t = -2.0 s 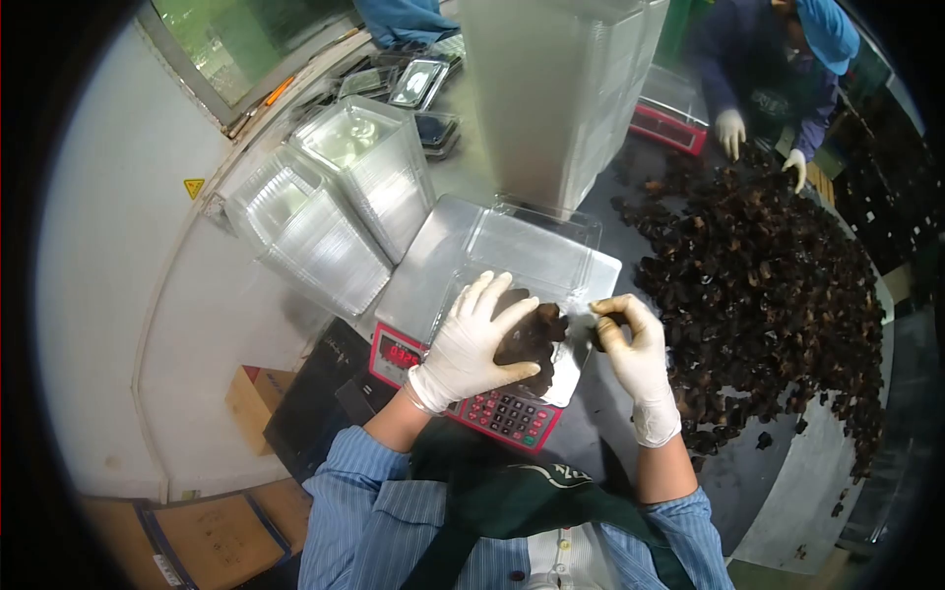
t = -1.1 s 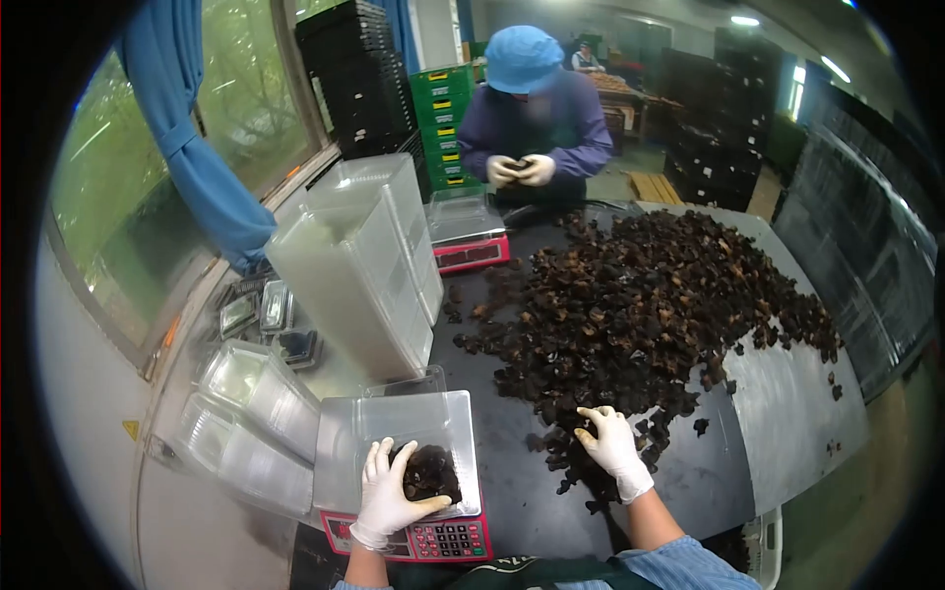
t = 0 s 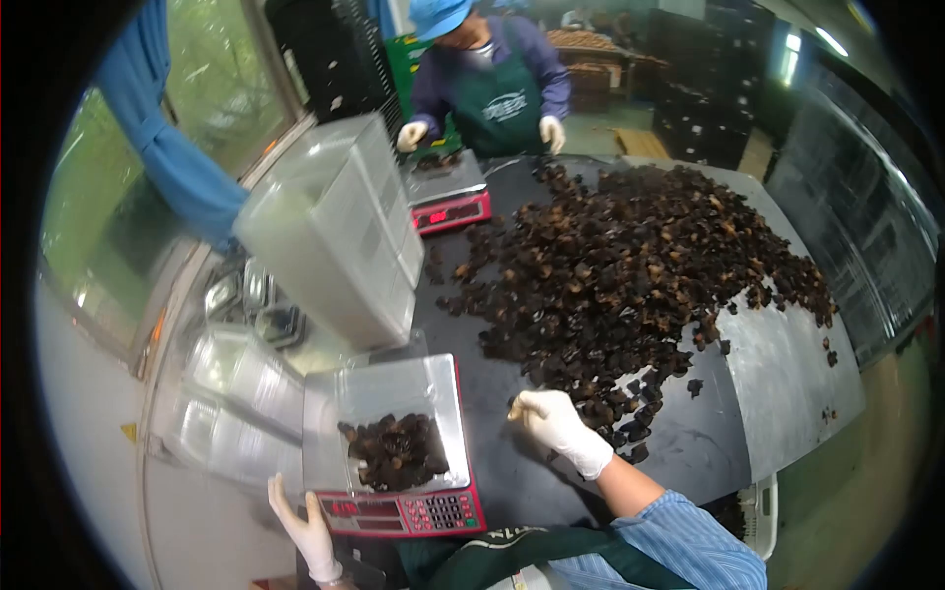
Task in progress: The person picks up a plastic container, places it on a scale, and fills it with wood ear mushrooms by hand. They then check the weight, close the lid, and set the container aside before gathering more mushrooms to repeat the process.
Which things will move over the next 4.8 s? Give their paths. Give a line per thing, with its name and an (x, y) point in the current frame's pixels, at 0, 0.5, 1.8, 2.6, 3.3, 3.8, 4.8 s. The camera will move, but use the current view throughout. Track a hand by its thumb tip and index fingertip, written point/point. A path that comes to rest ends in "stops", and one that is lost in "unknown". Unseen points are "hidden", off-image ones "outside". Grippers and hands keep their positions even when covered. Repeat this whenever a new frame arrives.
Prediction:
left hand: (306, 498)/(276, 475) (299, 508)/(273, 488) (417, 458)/(401, 419) (565, 495)/(568, 459) (564, 510)/(562, 474) (562, 506)/(567, 473) (572, 513)/(578, 476)
right hand: (529, 411)/(514, 412) (510, 410)/(494, 420) (500, 383)/(502, 360) (705, 454)/(705, 448) (704, 461)/(703, 458) (697, 463)/(698, 457) (697, 462)/(698, 456)

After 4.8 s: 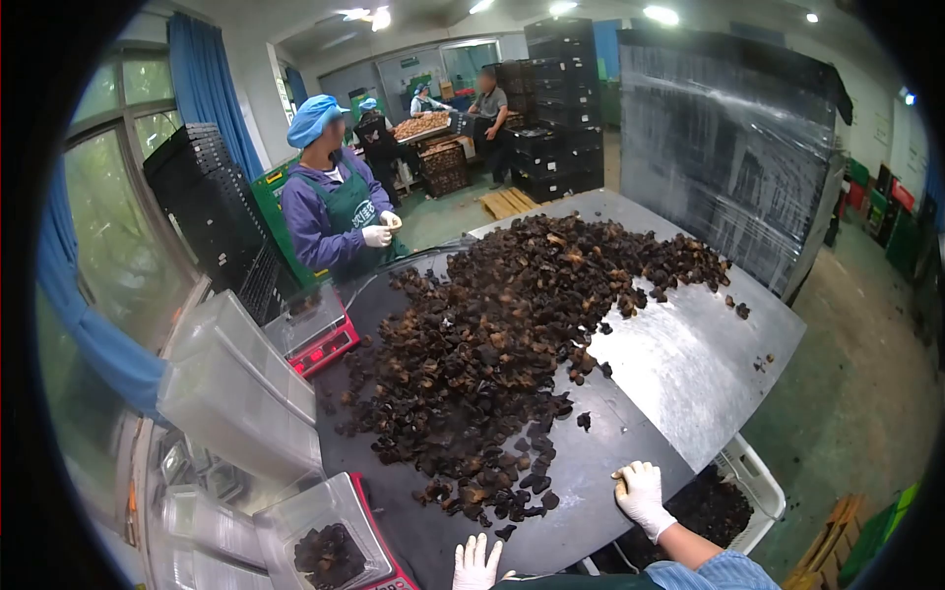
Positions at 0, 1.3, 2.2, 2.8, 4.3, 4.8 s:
left hand: (511, 571)/(494, 539) (537, 589)/(547, 558) (532, 584)/(551, 557) (534, 583)/(552, 557) (534, 587)/(550, 571) outside
right hand: (619, 484)/(617, 479) (650, 507)/(648, 494) (649, 508)/(650, 497) (650, 507)/(650, 497) (591, 504)/(582, 500) (392, 510)/(377, 507)

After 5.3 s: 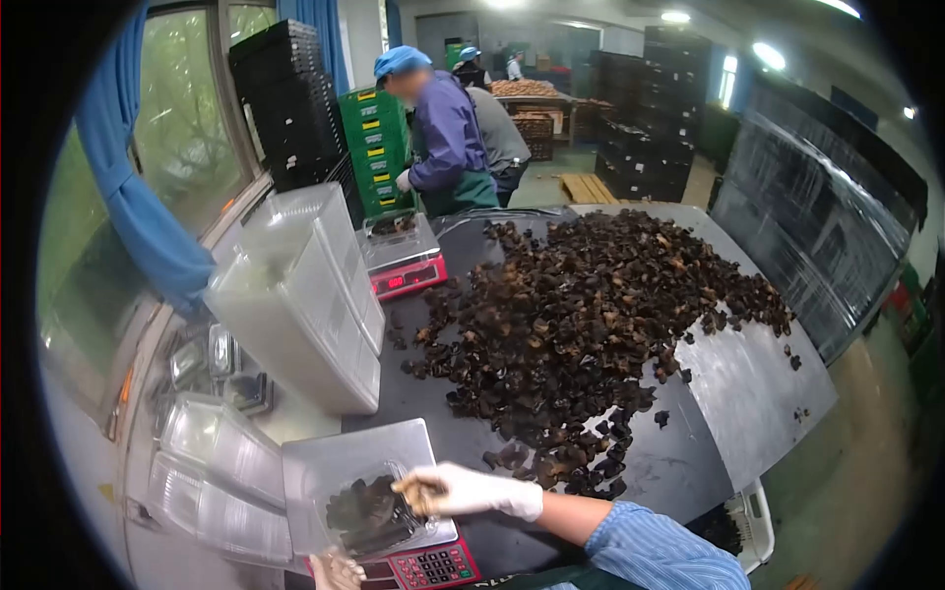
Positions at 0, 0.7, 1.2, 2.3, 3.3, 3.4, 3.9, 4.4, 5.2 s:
clear plastic clamshell container: (369, 512) (381, 510) (433, 539) hidden hidden hidden hidden hidden hidden
clear plastic clamshell container: hidden hidden hidden hidden (324, 500) (331, 504) (370, 509) stops
left hand: (325, 567)/(338, 551) (356, 565)/(349, 555) (415, 564)/(380, 526) (153, 480)/(148, 475) (301, 539)/(290, 533) (310, 544)/(293, 537) (501, 554)/(493, 529) (552, 520)/(560, 497) (538, 495)/(536, 485)
right hand: (412, 506)/(395, 487) (442, 524)/(437, 512) (487, 496)/(481, 494) (513, 511)/(510, 506) (545, 528)/(536, 521) (551, 527)/(543, 521) (596, 531)/(587, 522) (585, 530)/(576, 511) (579, 470)/(586, 438)

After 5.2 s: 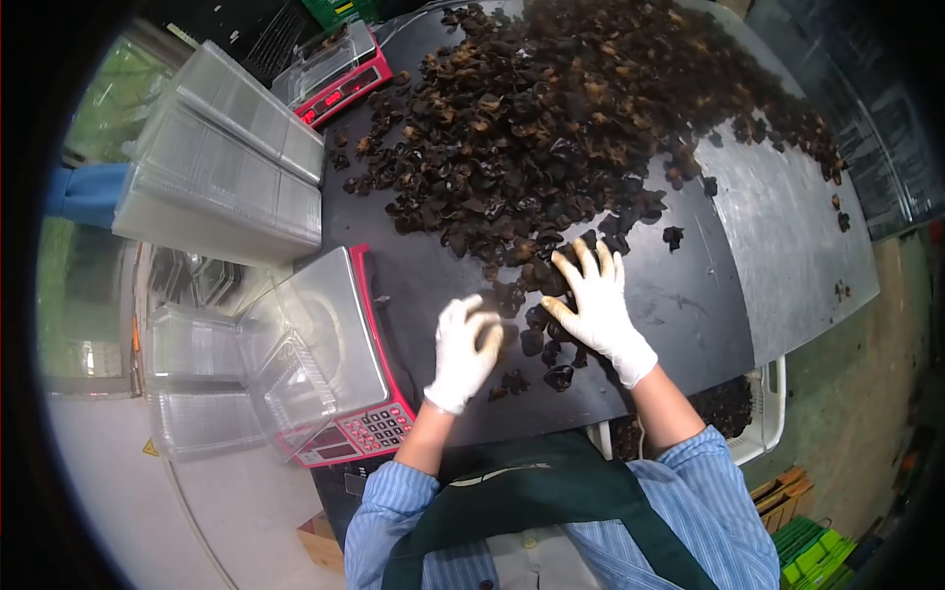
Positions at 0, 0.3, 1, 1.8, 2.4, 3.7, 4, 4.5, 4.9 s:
left hand: (496, 334)/(493, 320) (497, 315)/(493, 306) (484, 271)/(479, 271) (543, 243)/(540, 229) (480, 275)/(472, 259) (474, 293)/(453, 268) (484, 278)/(459, 245) (499, 295)/(494, 261) (498, 313)/(498, 279)
right hand: (550, 301)/(559, 257) (552, 395)/(547, 366) (604, 325)/(601, 312) (636, 319)/(626, 313) (549, 273)/(546, 261) (567, 303)/(565, 277) (541, 266)/(538, 249) (515, 281)/(503, 248) (527, 292)/(506, 263)

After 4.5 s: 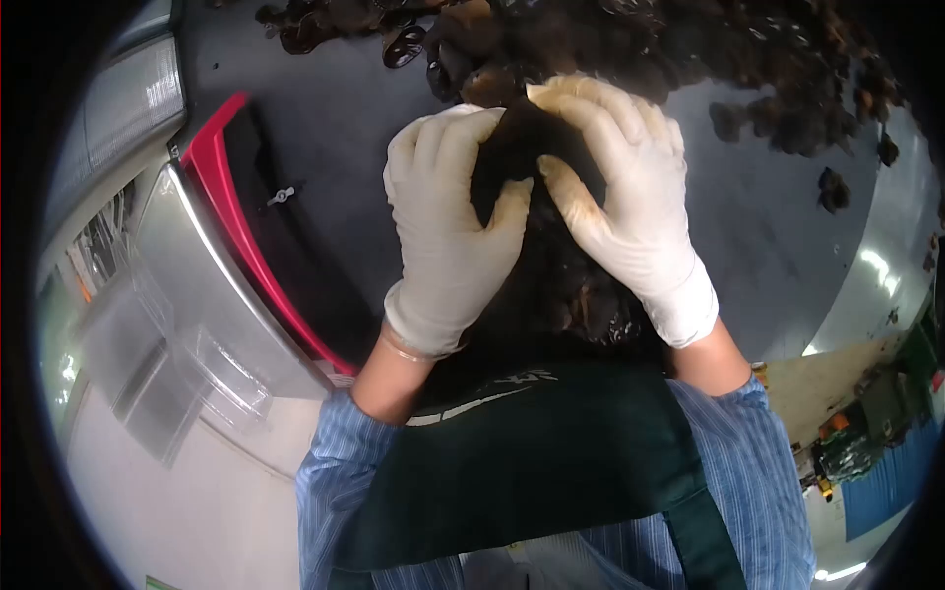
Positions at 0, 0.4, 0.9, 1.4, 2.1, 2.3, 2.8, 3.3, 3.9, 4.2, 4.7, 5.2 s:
handful of wood ear mushrooms: (549, 258) (549, 258) (549, 258) (563, 243) (524, 256) (528, 256) (591, 283) (580, 278) (540, 267) (457, 316) (193, 366) (215, 377)
left hand: (510, 185)/(508, 121) (505, 228)/(514, 169) (505, 312)/(510, 275) (553, 194)/(555, 160) (486, 344)/(468, 310) (493, 330)/(488, 315) (462, 279)/(416, 223) (525, 231)/(540, 181) (523, 288)/(524, 255) (428, 303)/(394, 279) (179, 409)/(173, 376) (187, 397)/(171, 361)
right hand: (551, 165)/(537, 93) (574, 200)/(539, 136) (531, 346)/(525, 292) (723, 331)/(749, 294) (556, 325)/(547, 305) (569, 329)/(568, 314) (789, 366)/(829, 381) (590, 329)/(665, 261) (561, 315)/(546, 283) (448, 336)/(429, 333) (226, 403)/(197, 385) (332, 320)/(322, 285)

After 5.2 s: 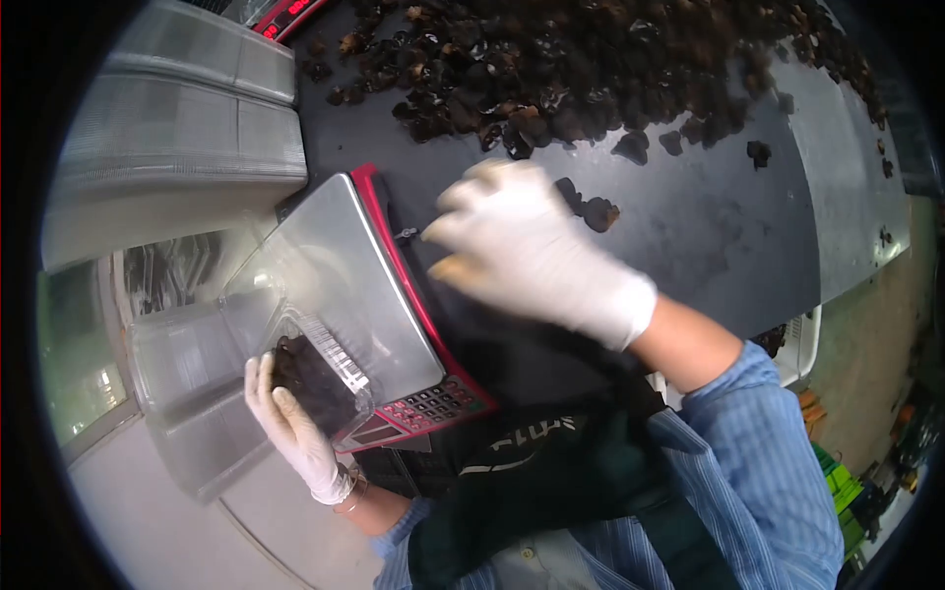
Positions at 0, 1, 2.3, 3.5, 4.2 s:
small bunch of wood ear mushrooms: hidden (596, 267) (613, 220) hidden hidden
left hand: (277, 387)/(264, 358) (579, 255)/(590, 227) (614, 203)/(604, 171) (273, 435)/(263, 434) (254, 481)/(244, 448)
right hand: (467, 287)/(463, 257) (625, 287)/(609, 258) (697, 149)/(705, 121) (492, 262)/(448, 227) (408, 213)/(396, 192)

